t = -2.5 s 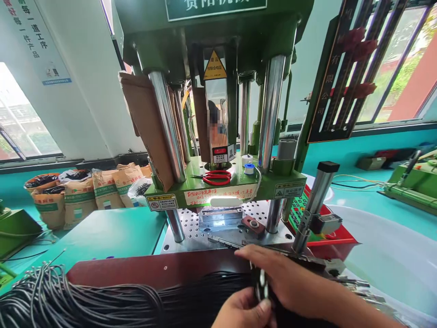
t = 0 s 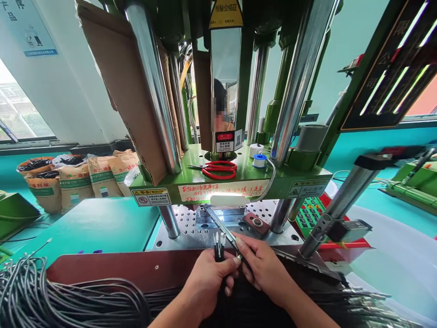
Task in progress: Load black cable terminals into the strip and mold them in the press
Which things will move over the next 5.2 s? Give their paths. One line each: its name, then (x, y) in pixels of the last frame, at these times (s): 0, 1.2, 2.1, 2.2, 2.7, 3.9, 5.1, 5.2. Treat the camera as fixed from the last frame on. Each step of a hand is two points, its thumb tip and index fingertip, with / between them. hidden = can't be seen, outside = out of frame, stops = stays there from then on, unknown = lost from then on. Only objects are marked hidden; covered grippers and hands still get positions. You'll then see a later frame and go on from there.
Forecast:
slotted metal strip: (229, 237) (234, 236) (231, 235) (229, 235) (238, 231) (233, 237) (234, 242) (233, 241)
bunch of black cables: (221, 260) (222, 260) (223, 259) (221, 259) (221, 260) (229, 271) stops
left hand: (243, 258)/(237, 267) (241, 251)/(234, 260) (242, 252)/(235, 263) (242, 252)/(234, 262) (226, 236)/(225, 240) (232, 243)/(228, 256) (229, 246)/(225, 253) (229, 245)/(224, 254)
right hand: (236, 238)/(225, 236) (242, 237)/(232, 237) (239, 242)/(229, 241) (239, 241)/(229, 241) (248, 234)/(240, 236) (244, 240)/(235, 241) (243, 241)/(233, 244) (242, 241)/(233, 245)

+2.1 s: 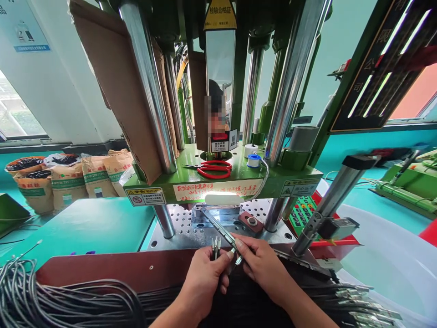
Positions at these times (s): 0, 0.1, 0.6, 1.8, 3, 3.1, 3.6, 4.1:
slotted metal strip: (225, 234) (224, 234) (234, 231) (228, 237) stops
bunch of black cables: (217, 258) (216, 258) (215, 259) (223, 270) (221, 270) stops
left hand: (236, 250)/(229, 262) (236, 251)/(229, 261) (221, 235)/(220, 240) (226, 242)/(223, 255) (224, 245)/(220, 252) (223, 245)/(219, 253) (215, 242)/(213, 243) (214, 236)/(210, 245)
right hand: (233, 241)/(223, 240) (233, 240)/(223, 240) (242, 233)/(235, 236) (238, 239)/(230, 240) stops

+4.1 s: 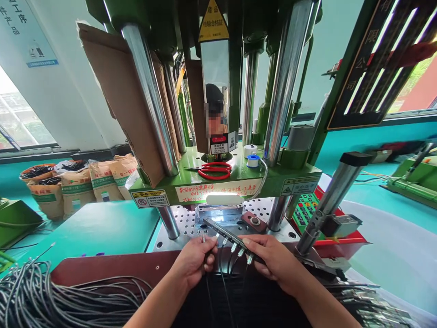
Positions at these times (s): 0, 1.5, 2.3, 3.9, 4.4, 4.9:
bunch of black cables: (224, 269) (224, 273) (222, 276) (230, 232) (222, 236) (225, 246)
right hand: (242, 239)/(232, 241) (241, 241)/(233, 244) (240, 246)/(231, 251) (231, 196)/(233, 194) (212, 211)/(213, 206) unknown

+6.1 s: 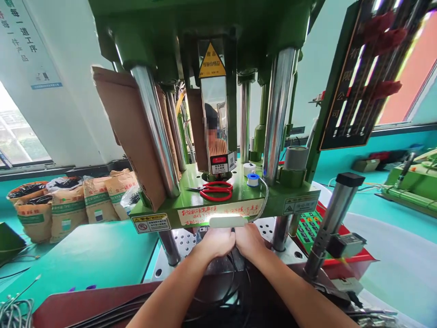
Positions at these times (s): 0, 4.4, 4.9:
bunch of black cables: (234, 267) (228, 279) (232, 280)

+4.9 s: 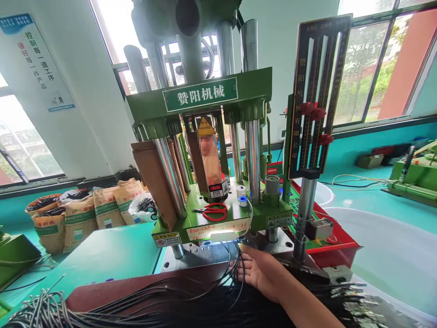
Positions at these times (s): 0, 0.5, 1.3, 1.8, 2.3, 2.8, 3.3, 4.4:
bunch of black cables: (232, 270) (210, 262) (221, 264) stops
bunch of black cables: hidden hidden hidden (210, 294) (209, 299) (207, 295) (207, 294) (232, 285)
right hand: (240, 245)/(237, 253) (227, 267)/(224, 259) (224, 297)/(220, 291) (220, 293)/(219, 293) (220, 310)/(220, 297) (217, 300)/(221, 301) (218, 298)/(220, 295) (295, 299)/(296, 291)

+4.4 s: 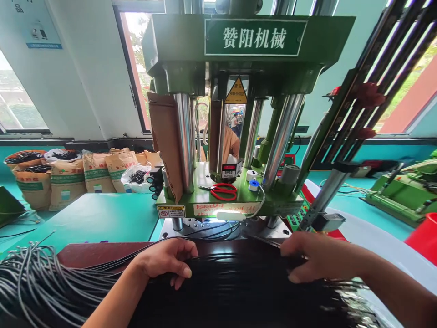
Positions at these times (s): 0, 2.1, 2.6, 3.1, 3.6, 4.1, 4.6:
slotted metal strip: (268, 241) (266, 242) (307, 286) (284, 277) (283, 287) (280, 287) (277, 285)
bunch of black cables: (236, 260) hidden hidden (287, 314) (267, 315) (268, 317) (272, 317)
right hand: (297, 278)/(297, 271) (298, 252)/(281, 247) (328, 294)/(304, 276) (297, 295)/(282, 272) (311, 298)/(284, 278) (315, 300)/(289, 277) (305, 308)/(285, 279)

